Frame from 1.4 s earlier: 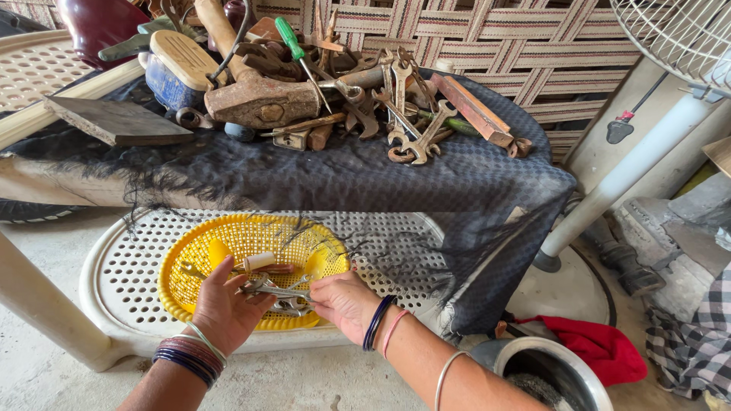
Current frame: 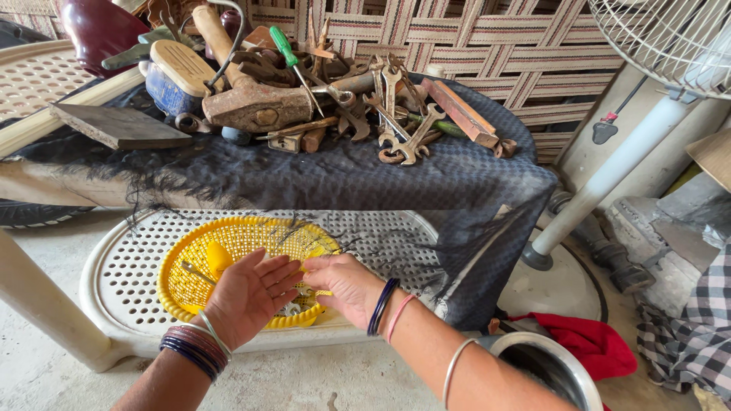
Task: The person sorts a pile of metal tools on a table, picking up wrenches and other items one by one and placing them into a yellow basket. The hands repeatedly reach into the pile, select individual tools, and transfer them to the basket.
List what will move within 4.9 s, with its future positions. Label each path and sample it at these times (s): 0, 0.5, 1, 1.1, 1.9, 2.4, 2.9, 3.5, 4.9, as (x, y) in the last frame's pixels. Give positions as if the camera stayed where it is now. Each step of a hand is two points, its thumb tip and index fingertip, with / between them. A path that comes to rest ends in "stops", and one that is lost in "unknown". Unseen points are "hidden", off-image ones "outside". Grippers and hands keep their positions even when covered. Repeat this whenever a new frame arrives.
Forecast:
slim rusty double-ended wrench: (392, 122) (392, 122) (392, 122) (392, 122) (392, 122) (392, 122) (392, 122) (392, 122) (391, 137)
left hand: (260, 251)/(291, 259) (305, 264)/(330, 272) (378, 278)/(400, 282) (403, 268)/(425, 271) (419, 116)/(425, 100) (387, 161)/(378, 132) (384, 166)/(376, 147) (384, 166)/(374, 153) (375, 150)/(355, 108)
right hand: (307, 278)/(302, 266) (336, 271)/(330, 273) (379, 258)/(399, 281) (393, 247)/(417, 268) (453, 102)/(449, 86) (407, 153)/(414, 118) (397, 161)/(398, 140) (410, 163)/(413, 152) (418, 150)/(421, 141)

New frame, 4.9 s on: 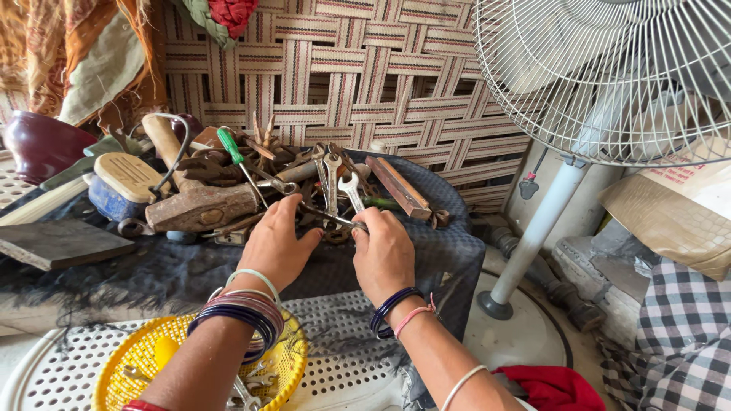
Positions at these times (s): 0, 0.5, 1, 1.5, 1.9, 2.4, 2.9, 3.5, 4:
silver open-ended wrench: (358, 204) (357, 220) (361, 196) (279, 245) (246, 327) (248, 375) (234, 383) hidden hidden
left hand: (317, 233)/(296, 195) (326, 249)/(330, 213) (323, 244)/(325, 211) (296, 294)/(297, 244) (250, 377)/(270, 330) (242, 400)/(235, 365) (229, 403)/(212, 373) (249, 377)/(244, 374) (308, 358)/(299, 374)
right hand: (356, 231)/(358, 222) (366, 237)/(361, 227) (372, 233)/(362, 220) (314, 295)/(299, 290) (284, 360)/(270, 357) (267, 398)/(257, 399) (246, 408)/(237, 385) (250, 379)/(232, 364) (273, 333)/(265, 321)

